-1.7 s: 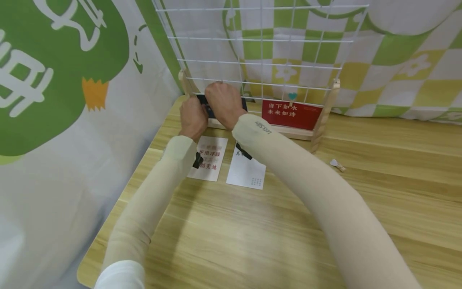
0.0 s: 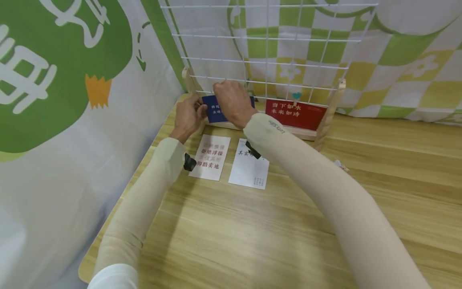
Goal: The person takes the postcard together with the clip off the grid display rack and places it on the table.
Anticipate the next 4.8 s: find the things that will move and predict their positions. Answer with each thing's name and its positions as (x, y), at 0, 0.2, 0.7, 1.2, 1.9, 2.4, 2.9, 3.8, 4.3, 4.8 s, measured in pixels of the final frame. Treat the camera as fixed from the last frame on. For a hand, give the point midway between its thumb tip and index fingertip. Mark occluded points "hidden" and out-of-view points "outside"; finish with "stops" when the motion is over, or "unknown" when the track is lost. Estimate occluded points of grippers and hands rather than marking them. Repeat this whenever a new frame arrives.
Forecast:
blue postcard: (227, 109) (227, 111) (226, 113) (226, 118) (230, 142) (227, 183) (216, 206) (206, 208) stops
wooden clip with white decoration: hidden hidden hidden hidden (278, 126) (302, 159) (323, 182) (340, 199) (344, 200) (345, 201)
left hand: (198, 108) (198, 109) (196, 110) (194, 116) (196, 137) (195, 166) (185, 189) (179, 195) stops
right hand: (214, 94) (212, 93) (214, 93) (232, 96) (272, 124) (295, 155) (315, 179) (335, 194) (338, 198) (339, 200)

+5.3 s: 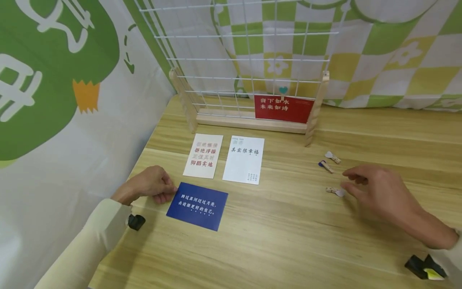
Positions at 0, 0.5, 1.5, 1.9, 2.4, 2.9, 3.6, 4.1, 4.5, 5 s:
red postcard: (283, 109) (283, 109) (282, 109) (281, 109) (281, 109) (281, 110) (280, 111) (280, 112) (279, 114) (279, 122)
wooden clip with teal heart: (283, 92) (283, 92) (283, 92) (283, 92) (282, 92) (282, 93) (283, 93) (283, 93) (286, 93) (299, 97)
left hand: (170, 191) (207, 151) (249, 107) (250, 105) (250, 105) (249, 106) (249, 106) (249, 108) (247, 110) (244, 116)
right hand: (333, 179) (307, 139) (277, 93) (275, 92) (274, 94) (276, 90) (278, 90) (277, 91) (278, 90) (292, 95)

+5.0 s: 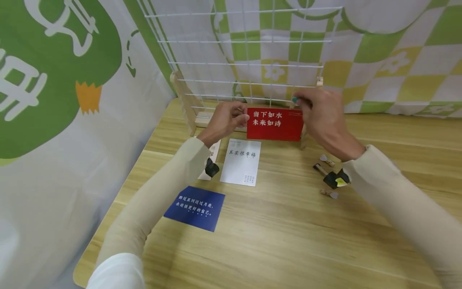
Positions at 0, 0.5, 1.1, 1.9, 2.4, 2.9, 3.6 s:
red postcard: (275, 124) (280, 134) (278, 154) (274, 195) (269, 210) (265, 219) (262, 223)
wooden clip with teal heart: (295, 101) (310, 108) (332, 129) (349, 166) (359, 181) (358, 190) (354, 195)
left hand: (241, 119) (243, 127) (240, 143) (239, 179) (235, 192) (234, 199) (232, 201)
right hand: (287, 99) (303, 106) (326, 127) (341, 165) (351, 180) (350, 188) (346, 191)

